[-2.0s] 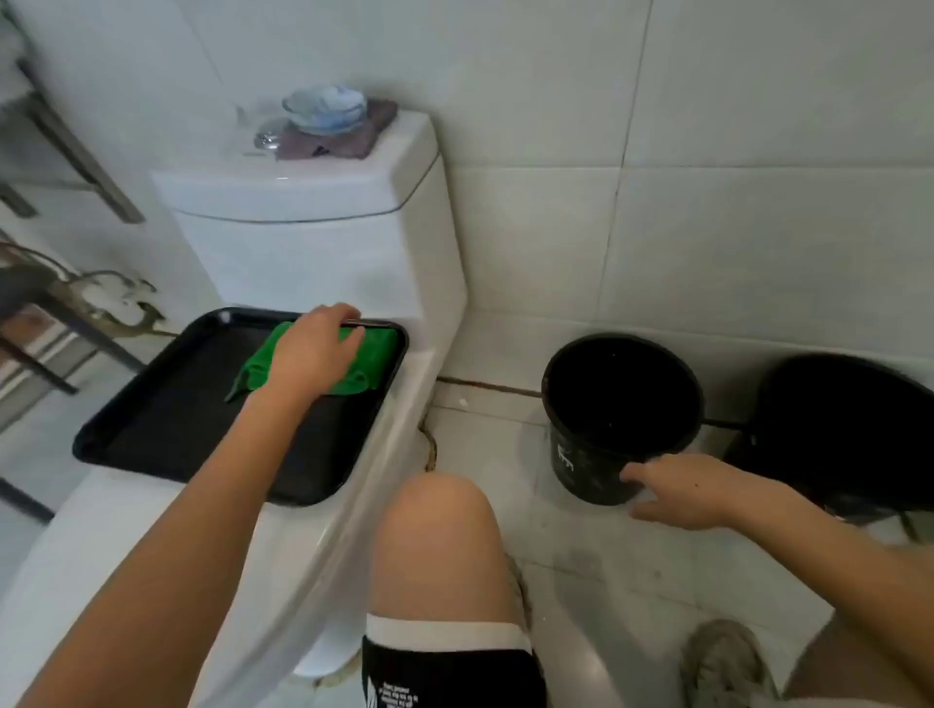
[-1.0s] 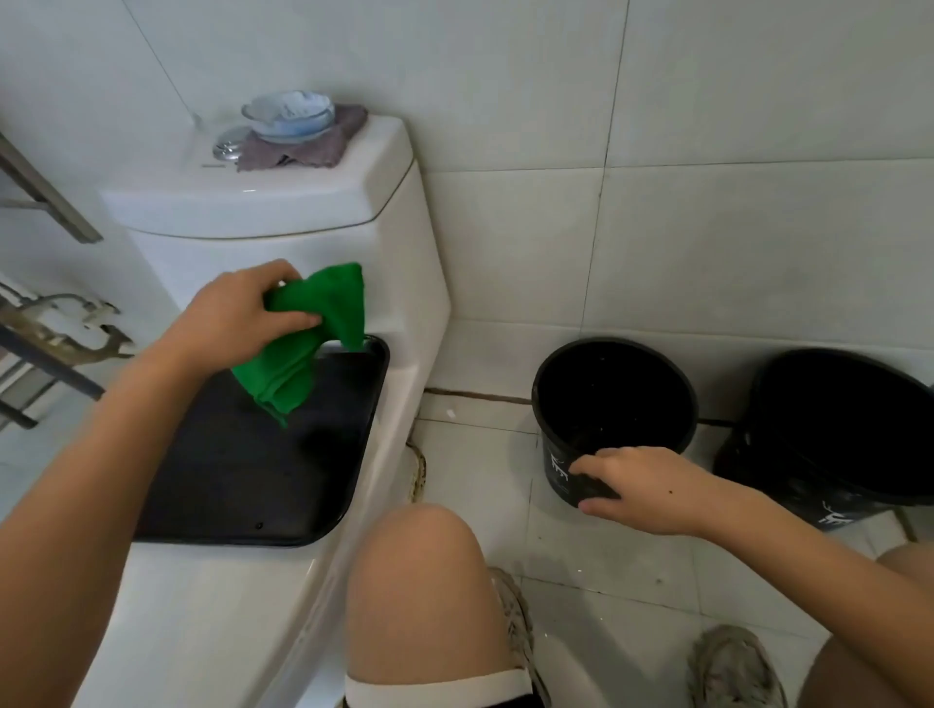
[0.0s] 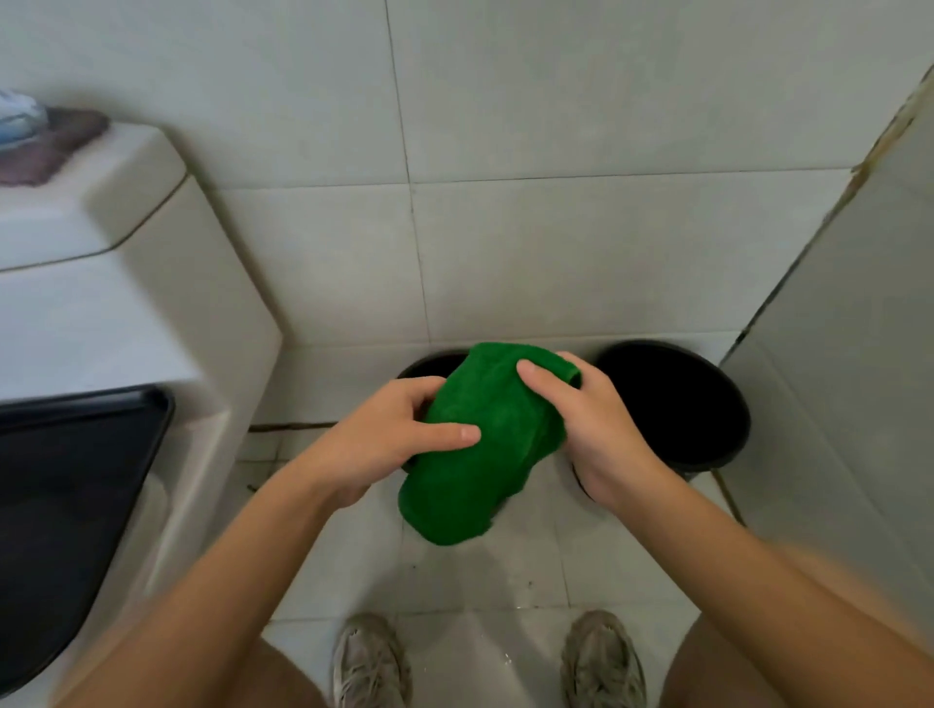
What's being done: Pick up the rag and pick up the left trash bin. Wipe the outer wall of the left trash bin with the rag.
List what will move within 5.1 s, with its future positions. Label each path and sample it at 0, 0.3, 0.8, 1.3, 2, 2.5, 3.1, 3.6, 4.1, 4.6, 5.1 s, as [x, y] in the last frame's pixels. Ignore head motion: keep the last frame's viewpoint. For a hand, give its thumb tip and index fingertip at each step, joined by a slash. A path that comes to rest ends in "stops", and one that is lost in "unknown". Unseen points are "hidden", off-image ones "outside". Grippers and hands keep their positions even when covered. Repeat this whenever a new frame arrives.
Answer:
green rag: [485, 435] [510, 409] [481, 430] [501, 448] [511, 422] [568, 398] [577, 413] [577, 419] [585, 404] [577, 412] [580, 416]
black trash bin with white smudges: [435, 365] [435, 365] [435, 365] [435, 365] [435, 365] [435, 365] [463, 422] [492, 456] [486, 489] [474, 432] [445, 421]
left hand: [485, 439]/[482, 410] [490, 424]/[496, 385] [486, 419]/[490, 355] [481, 446]/[492, 374] [473, 391]/[492, 375] [501, 472]/[493, 437] [496, 462]/[489, 455] [458, 384]/[470, 399] [440, 415]/[455, 412] [437, 386]/[447, 365] [434, 388]/[444, 366]
right hand: [518, 366]/[511, 366] [538, 358]/[542, 356] [457, 462]/[482, 341] [477, 460]/[497, 385] [502, 406]/[506, 381] [557, 372]/[562, 360] [558, 393]/[569, 373] [551, 403]/[569, 372] [564, 395]/[591, 365] [557, 406]/[578, 372] [561, 413]/[581, 381]

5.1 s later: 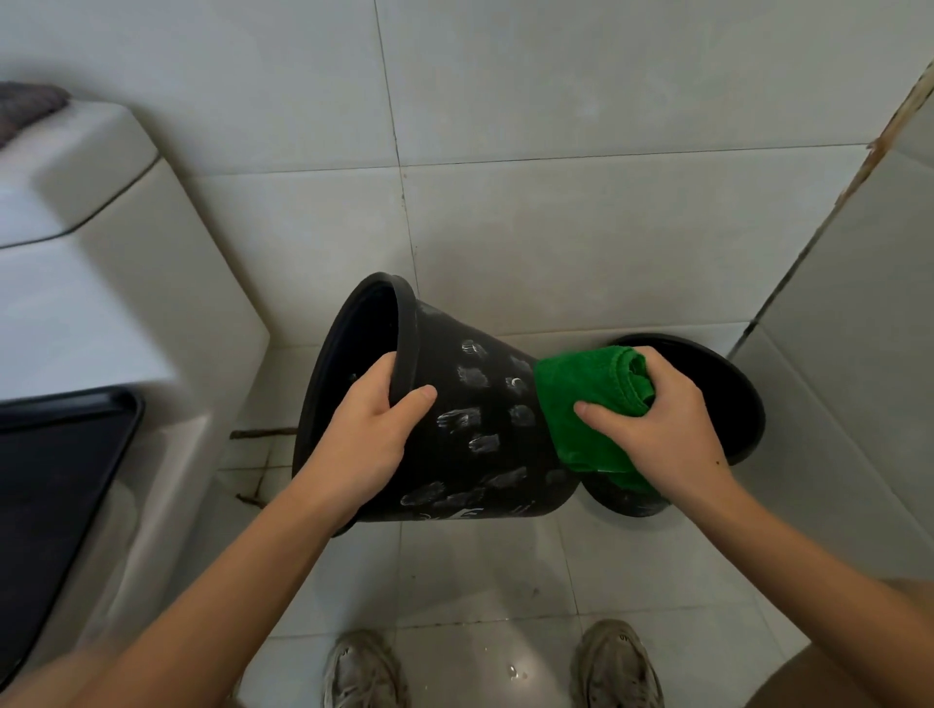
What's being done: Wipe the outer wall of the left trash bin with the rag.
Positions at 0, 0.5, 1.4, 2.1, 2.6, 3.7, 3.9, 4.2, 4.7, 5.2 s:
green rag: [593, 409] [528, 416] [550, 411] [517, 438] [522, 422] [516, 399] [509, 403] [599, 362] [579, 339] [518, 376]
black trash bin with white smudges: [441, 412] [487, 416] [490, 432] [434, 460] [452, 426] [485, 378] [494, 380] [488, 383] [510, 370] [469, 373]
left hand: [429, 380]/[440, 356] [439, 400]/[463, 376] [457, 415]/[481, 386] [453, 398]/[471, 392] [448, 389]/[471, 357] [427, 397]/[403, 282] [434, 403]/[400, 283] [393, 384]/[386, 275] [407, 386]/[391, 259] [376, 390]/[363, 268]
right hand: [571, 406]/[592, 370] [520, 425]/[527, 377] [506, 407]/[532, 373] [491, 444]/[494, 382] [525, 407]/[518, 354] [505, 384]/[504, 350] [494, 383]/[493, 352] [581, 305]/[616, 267] [557, 334]/[592, 275] [492, 416]/[499, 327]

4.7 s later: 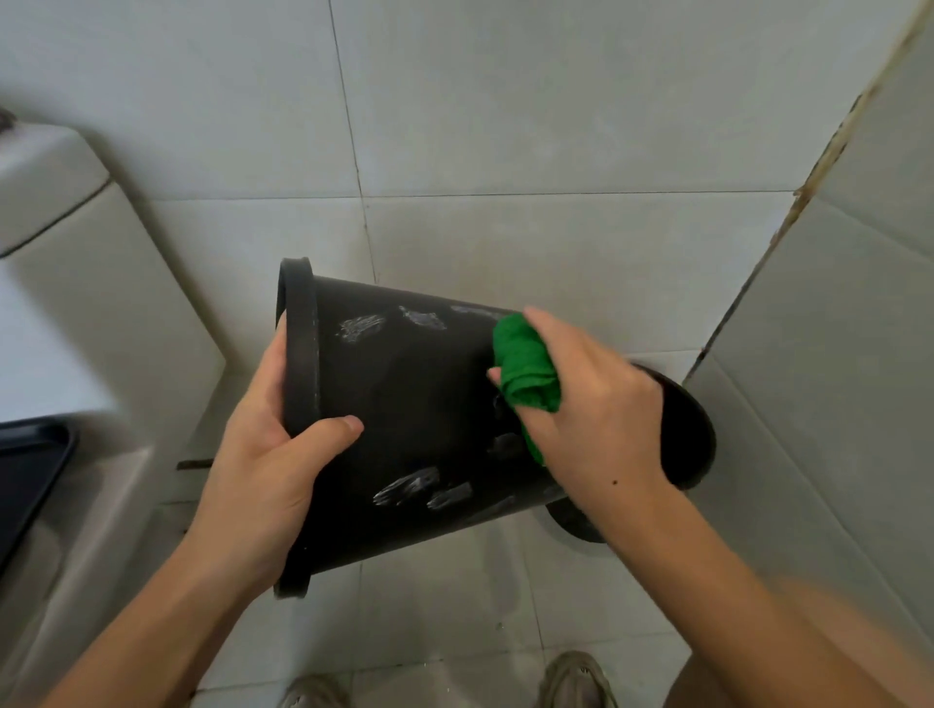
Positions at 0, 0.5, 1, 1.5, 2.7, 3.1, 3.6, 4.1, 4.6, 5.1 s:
green rag: [527, 372] [467, 408] [501, 394] [511, 388] [549, 389] [516, 386] [555, 368] [473, 393] [565, 410] [573, 423]
black trash bin with white smudges: [426, 416] [402, 420] [403, 411] [405, 414] [393, 412] [405, 403] [383, 397] [413, 397] [395, 383] [413, 386]
left hand: [354, 420]/[337, 294] [321, 424]/[309, 302] [308, 430]/[307, 302] [347, 446]/[322, 302] [296, 423]/[278, 266] [327, 406]/[298, 255] [297, 401]/[256, 254] [360, 431]/[305, 259] [334, 455]/[303, 276] [294, 411]/[296, 313]
right hand: [506, 367]/[538, 310] [440, 449]/[449, 360] [485, 420]/[482, 352] [493, 395]/[489, 339] [534, 393]/[533, 343] [502, 405]/[504, 346] [535, 373]/[545, 321] [456, 414]/[458, 348] [543, 370]/[576, 334] [563, 376]/[598, 344]

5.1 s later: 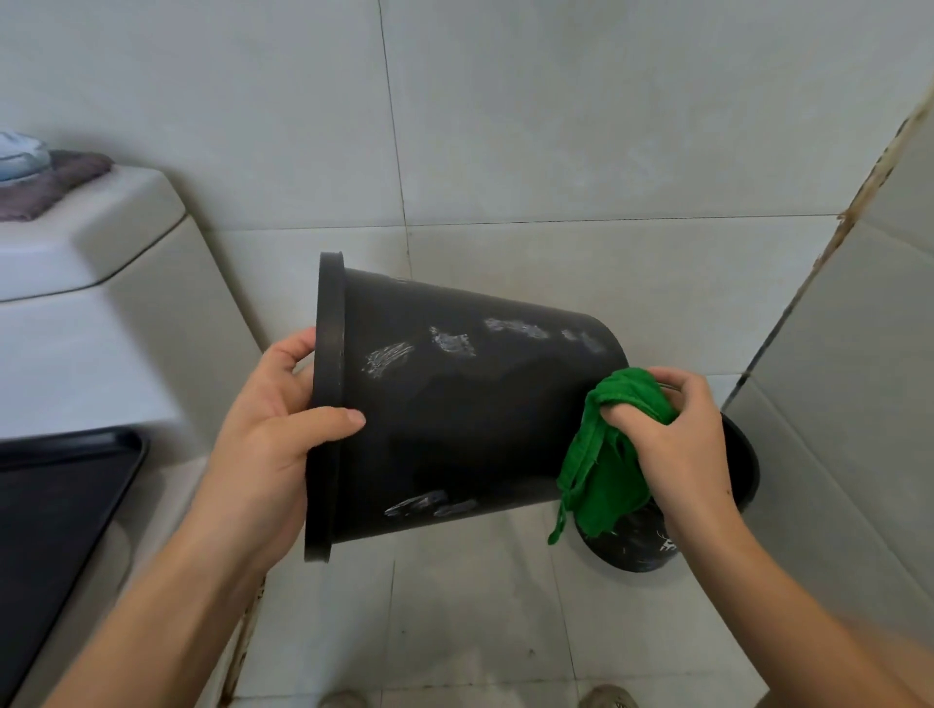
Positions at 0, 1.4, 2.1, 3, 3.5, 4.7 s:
green rag: [613, 445] [448, 453] [455, 439] [432, 493] [472, 441] [491, 412]
black trash bin with white smudges: [460, 406] [442, 396] [426, 423] [446, 430] [448, 427] [420, 381]
left hand: [350, 426]/[355, 336] [392, 372]/[360, 284] [386, 391]/[352, 308] [382, 387]/[362, 313] [394, 383]/[368, 308] [332, 383]/[301, 280]
right hand: [602, 399]/[637, 367] [463, 452]/[457, 385] [457, 442]/[451, 384] [417, 494]/[396, 455] [479, 417]/[468, 368] [501, 395]/[496, 344]

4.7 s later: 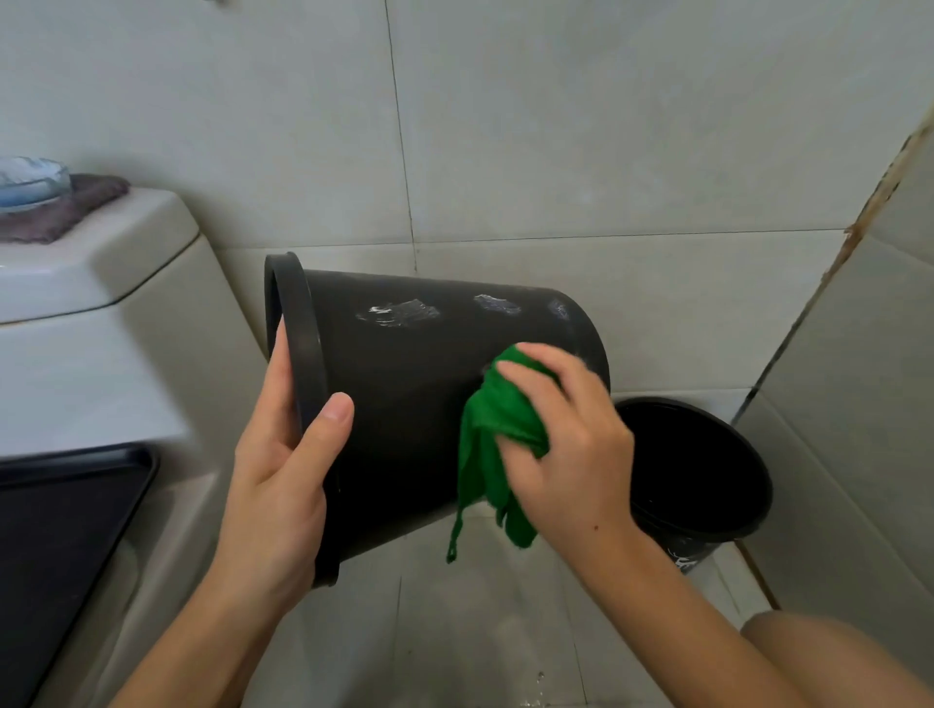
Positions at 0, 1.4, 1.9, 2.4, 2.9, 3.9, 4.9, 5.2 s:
green rag: [501, 431] [559, 429] [579, 419] [466, 476] [574, 430] [512, 430] [561, 393] [587, 417]
black trash bin with white smudges: [430, 401] [422, 394] [428, 401] [475, 416] [431, 397] [412, 382] [405, 382] [415, 394]
left hand: [344, 404]/[314, 302] [306, 393]/[286, 281] [325, 410]/[307, 301] [396, 433]/[383, 326] [350, 417]/[327, 300] [318, 387]/[280, 273] [326, 405]/[292, 287] [346, 424]/[312, 301]
right hand: [511, 414]/[505, 363] [564, 412]/[572, 349] [573, 390]/[577, 342] [461, 458]/[461, 399] [570, 407]/[579, 353] [509, 424]/[534, 371] [522, 373]/[595, 317] [573, 357]/[608, 356]

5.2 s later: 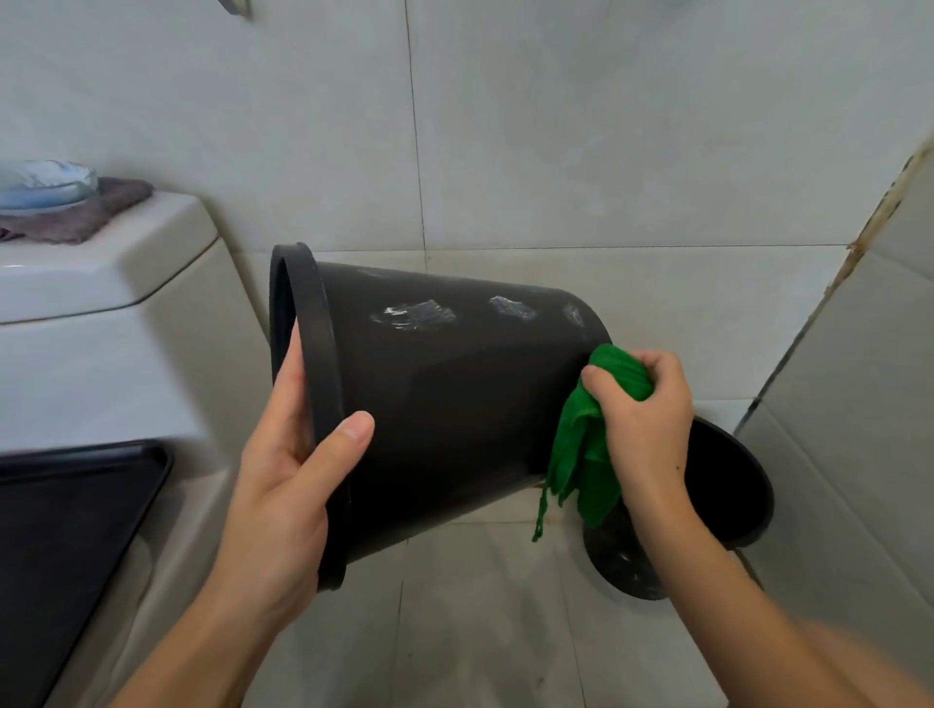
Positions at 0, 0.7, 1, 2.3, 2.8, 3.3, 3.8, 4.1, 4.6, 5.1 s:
green rag: [595, 423] [578, 461] [589, 461] [500, 465] [456, 478] [452, 486] [484, 470] [478, 468] [477, 468] [474, 479]
black trash bin with white smudges: [433, 397] [421, 423] [428, 419] [474, 423] [458, 403] [461, 409] [462, 403] [449, 398] [466, 399] [471, 401]
left hand: [369, 424]/[337, 306] [296, 354]/[297, 317] [315, 406]/[302, 341] [425, 409]/[355, 317] [387, 405]/[330, 310] [383, 403]/[327, 314] [388, 410]/[324, 313] [402, 413]/[340, 316] [407, 407]/[344, 314] [402, 416]/[346, 318]
right hand: [582, 364]/[616, 364] [574, 411]/[604, 400] [588, 407]/[618, 400] [482, 424]/[493, 397] [433, 443]/[436, 426] [440, 448]/[436, 436] [479, 423]/[478, 411] [467, 421]/[466, 408] [469, 422]/[468, 410] [466, 435]/[468, 421]

